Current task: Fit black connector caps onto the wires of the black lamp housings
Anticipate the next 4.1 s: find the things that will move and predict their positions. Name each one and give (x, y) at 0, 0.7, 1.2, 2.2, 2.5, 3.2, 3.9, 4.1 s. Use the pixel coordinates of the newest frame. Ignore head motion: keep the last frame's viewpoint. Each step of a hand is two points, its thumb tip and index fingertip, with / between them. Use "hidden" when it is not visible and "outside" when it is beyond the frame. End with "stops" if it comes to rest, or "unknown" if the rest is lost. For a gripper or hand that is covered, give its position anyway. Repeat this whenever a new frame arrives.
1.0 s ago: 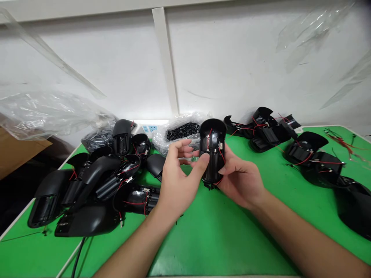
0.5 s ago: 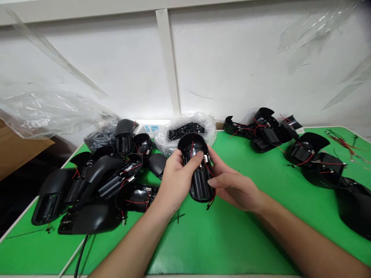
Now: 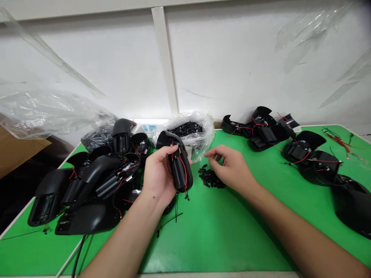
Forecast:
black lamp housing with red wires: (177, 161) (187, 167) (186, 166) (190, 168) (190, 168) (189, 168) (190, 164) (190, 164)
small black connector cap: hidden (205, 164) (202, 156) (203, 157) stops
left hand: (178, 146)/(181, 148) (191, 151)/(184, 158) (193, 149)/(185, 153) (198, 151)/(191, 154) (200, 157)/(189, 158) (197, 157)/(191, 157) (197, 155)/(189, 153) (198, 156)/(192, 152)
right hand: (211, 160)/(205, 158) (207, 164)/(206, 167) (203, 156)/(202, 154) (201, 158)/(204, 155) (204, 155)/(207, 154) (204, 159)/(202, 152) (203, 161)/(202, 154) (203, 161)/(202, 155)

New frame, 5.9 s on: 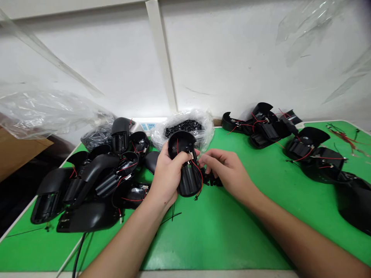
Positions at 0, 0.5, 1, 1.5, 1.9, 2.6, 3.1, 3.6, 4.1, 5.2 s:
black lamp housing with red wires: (186, 164) (192, 170) (193, 172) (192, 173) (194, 175) (197, 178) (196, 178) (191, 175) (192, 177) (230, 221)
left hand: (195, 153)/(187, 145) (173, 139)/(196, 144) (182, 139)/(202, 150) (180, 140)/(201, 155) (183, 141)/(202, 156) (186, 145)/(203, 162) (183, 144)/(200, 158) (176, 139)/(200, 150) (174, 141)/(198, 154) (207, 221)/(225, 218)
right hand: (200, 157)/(203, 167) (200, 169)/(216, 182) (202, 173)/(218, 185) (202, 174)/(217, 185) (203, 176)/(218, 185) (205, 180)/(219, 188) (205, 180)/(221, 189) (203, 172)/(218, 185) (202, 176)/(215, 187) (218, 147)/(223, 171)

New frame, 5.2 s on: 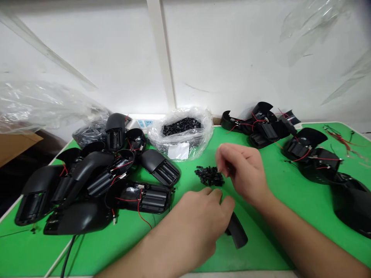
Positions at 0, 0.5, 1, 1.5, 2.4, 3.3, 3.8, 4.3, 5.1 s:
black lamp housing with red wires: (227, 222) (227, 216) (229, 218) (203, 182) (192, 179) (188, 183) (194, 162) (196, 164) (144, 129)
left hand: (204, 223)/(222, 220) (212, 226)/(228, 202) (210, 230)/(223, 208) (210, 165)/(201, 155) (204, 168)/(194, 150) (199, 163)/(202, 168) (203, 157)/(202, 155) (203, 157)/(200, 150) (147, 133)/(147, 133)
right hand: (217, 146)/(221, 172) (209, 154)/(215, 180) (213, 145)/(217, 170) (220, 138)/(221, 159) (201, 156)/(196, 148) (196, 175)/(186, 142) (207, 149)/(201, 127) (204, 155)/(200, 130) (229, 134)/(230, 131)

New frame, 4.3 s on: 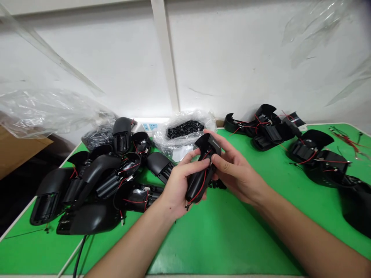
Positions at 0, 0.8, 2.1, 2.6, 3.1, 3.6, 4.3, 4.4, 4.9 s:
black lamp housing with red wires: (202, 167) (153, 132) (146, 136) stops
black lamp housing with red wires: (275, 121) (275, 121) (275, 121) (275, 121) (277, 122) (272, 117) (210, 123) (194, 131) (169, 142)
left hand: (209, 159)/(205, 152) (155, 136)/(154, 136) (148, 134)/(175, 138) (163, 137)/(186, 141) (169, 138)/(191, 143) (178, 141)/(197, 148) (187, 138)/(183, 134) (179, 133)/(183, 135) (165, 131)/(169, 134)
right hand: (211, 157)/(205, 133) (235, 137)/(235, 133) (257, 133)/(272, 125) (258, 134)/(274, 126) (253, 137)/(274, 124) (243, 142)/(261, 121) (198, 172)/(205, 139) (192, 181)/(193, 146) (207, 175)/(198, 175)

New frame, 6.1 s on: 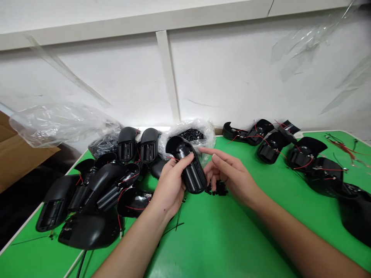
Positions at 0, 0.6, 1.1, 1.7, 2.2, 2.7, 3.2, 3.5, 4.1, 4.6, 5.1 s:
black lamp housing with red wires: (187, 164) (187, 166) (187, 166) (189, 166) (191, 167) (195, 169) (194, 168) (195, 170) (194, 174) (195, 177) (196, 180)
left hand: (196, 153)/(192, 159) (194, 156)/(188, 162) (195, 155)/(188, 160) (195, 156)/(190, 159) (199, 157)/(193, 156) (202, 160)/(195, 157) (201, 159)/(194, 157) (202, 160)/(194, 156) (201, 162)/(200, 159) (179, 147)/(199, 156) (180, 148)/(201, 161)
right hand: (208, 159)/(198, 152) (208, 177)/(206, 178) (209, 175)/(207, 178) (206, 165)/(206, 165) (207, 161)/(205, 158) (205, 163)/(205, 159) (207, 166)/(202, 161) (206, 169)/(204, 160) (204, 170)/(207, 180) (205, 175)/(217, 188) (206, 177)/(216, 189)

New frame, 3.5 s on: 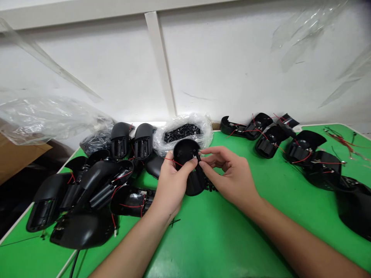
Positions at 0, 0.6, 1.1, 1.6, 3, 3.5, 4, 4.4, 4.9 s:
black lamp housing with red wires: (190, 167) (189, 170) (189, 174) (190, 177) (194, 184) (195, 185) (193, 181) stops
left hand: (198, 156)/(190, 152) (197, 158)/(195, 155) (172, 143)/(195, 152) (174, 144)/(197, 157) (185, 149)/(202, 161) (184, 150)/(201, 161) (179, 148)/(198, 157) stops
right hand: (202, 166)/(200, 155) (199, 166)/(203, 177) (201, 171)/(213, 184) (202, 173)/(212, 185) (204, 184)/(219, 193) (204, 184)/(221, 193) (201, 177)/(213, 187) (202, 179)/(217, 190) (201, 178)/(214, 189)

